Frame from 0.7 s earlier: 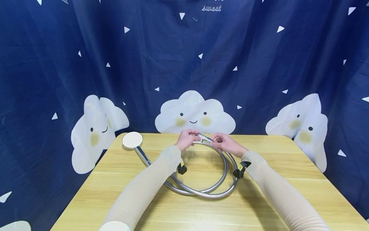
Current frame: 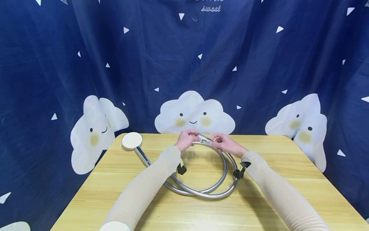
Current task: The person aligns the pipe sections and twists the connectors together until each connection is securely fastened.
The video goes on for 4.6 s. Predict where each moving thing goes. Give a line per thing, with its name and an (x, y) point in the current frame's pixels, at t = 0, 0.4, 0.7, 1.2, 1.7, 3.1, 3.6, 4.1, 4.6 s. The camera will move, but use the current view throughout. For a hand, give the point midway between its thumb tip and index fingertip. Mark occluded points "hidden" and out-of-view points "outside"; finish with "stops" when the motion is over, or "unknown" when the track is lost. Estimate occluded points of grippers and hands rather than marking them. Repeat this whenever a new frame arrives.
chrome angle valve connector: (202, 138) (202, 138) (203, 138) (202, 138) (202, 138) (203, 138) (203, 137) (208, 137) (211, 135)
right hand: (210, 143) (209, 144) (209, 144) (209, 144) (208, 145) (208, 144) (209, 144) (214, 144) (218, 143)

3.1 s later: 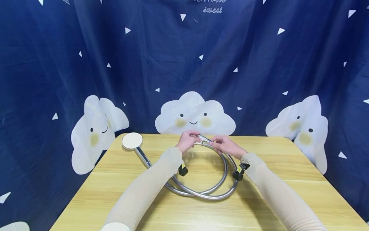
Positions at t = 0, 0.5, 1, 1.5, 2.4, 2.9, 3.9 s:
chrome angle valve connector: (204, 139) (204, 138) (208, 137) (212, 136) (220, 138) (222, 141) (221, 145)
left hand: (200, 137) (201, 137) (201, 139) (199, 140) (197, 143) (196, 144) (191, 145)
right hand: (209, 145) (209, 145) (214, 145) (218, 144) (226, 147) (228, 150) (227, 154)

